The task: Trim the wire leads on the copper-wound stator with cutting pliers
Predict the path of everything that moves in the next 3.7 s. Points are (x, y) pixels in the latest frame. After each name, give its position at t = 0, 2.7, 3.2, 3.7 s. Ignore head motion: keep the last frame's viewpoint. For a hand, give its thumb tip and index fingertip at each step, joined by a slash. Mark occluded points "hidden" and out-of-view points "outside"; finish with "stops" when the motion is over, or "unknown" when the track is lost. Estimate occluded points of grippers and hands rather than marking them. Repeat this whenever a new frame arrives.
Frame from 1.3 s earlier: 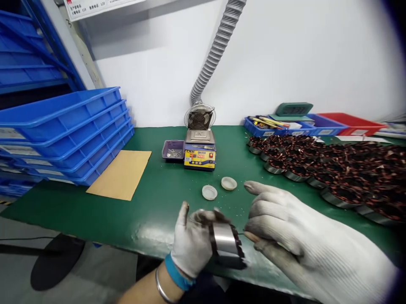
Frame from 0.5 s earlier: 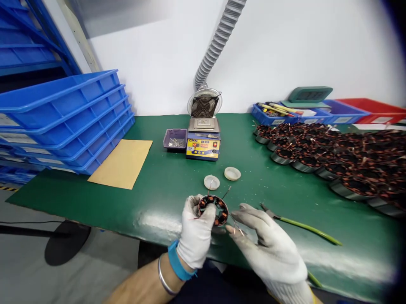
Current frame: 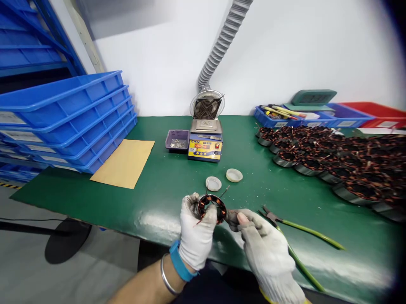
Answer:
copper-wound stator: (212, 209) (212, 224) (197, 209) (220, 228)
left hand: (212, 204)/(200, 200) (186, 193)/(227, 223) (183, 194)/(209, 201) (201, 231)/(202, 198)

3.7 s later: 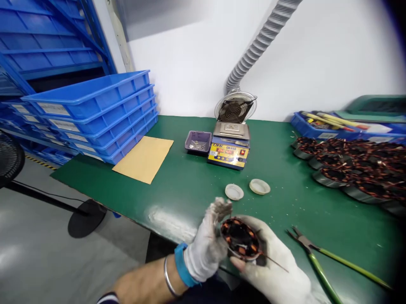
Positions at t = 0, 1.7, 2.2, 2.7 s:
copper-wound stator: (242, 240) (276, 194) (254, 189) (259, 183)
left hand: (223, 238)/(225, 204) (210, 178)/(205, 186) (212, 181)/(208, 188) (212, 182)/(210, 187)
right hand: (230, 250)/(237, 221) (266, 199)/(272, 184) (247, 196)/(250, 184) (252, 192)/(254, 174)

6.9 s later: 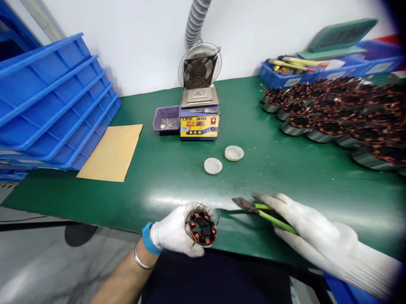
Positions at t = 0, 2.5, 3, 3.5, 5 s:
copper-wound stator: (202, 227) (220, 244) (221, 243) (220, 243) (199, 211)
green-handled cutting pliers: (263, 212) hidden hidden (266, 258) hidden
left hand: (205, 256)/(212, 220) (218, 276)/(236, 232) (221, 275)/(236, 229) (221, 271)/(232, 231) (207, 210)/(196, 195)

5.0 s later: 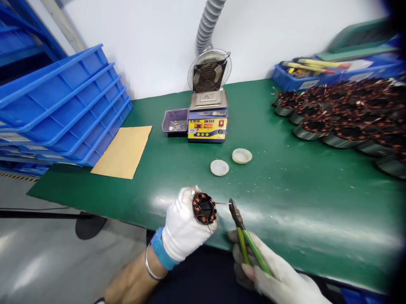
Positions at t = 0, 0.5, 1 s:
copper-wound stator: (204, 209) (202, 206) (219, 225)
green-handled cutting pliers: hidden (274, 239) (300, 212)
left hand: (211, 209)/(201, 193) (217, 214)/(201, 193) (227, 258)/(226, 222)

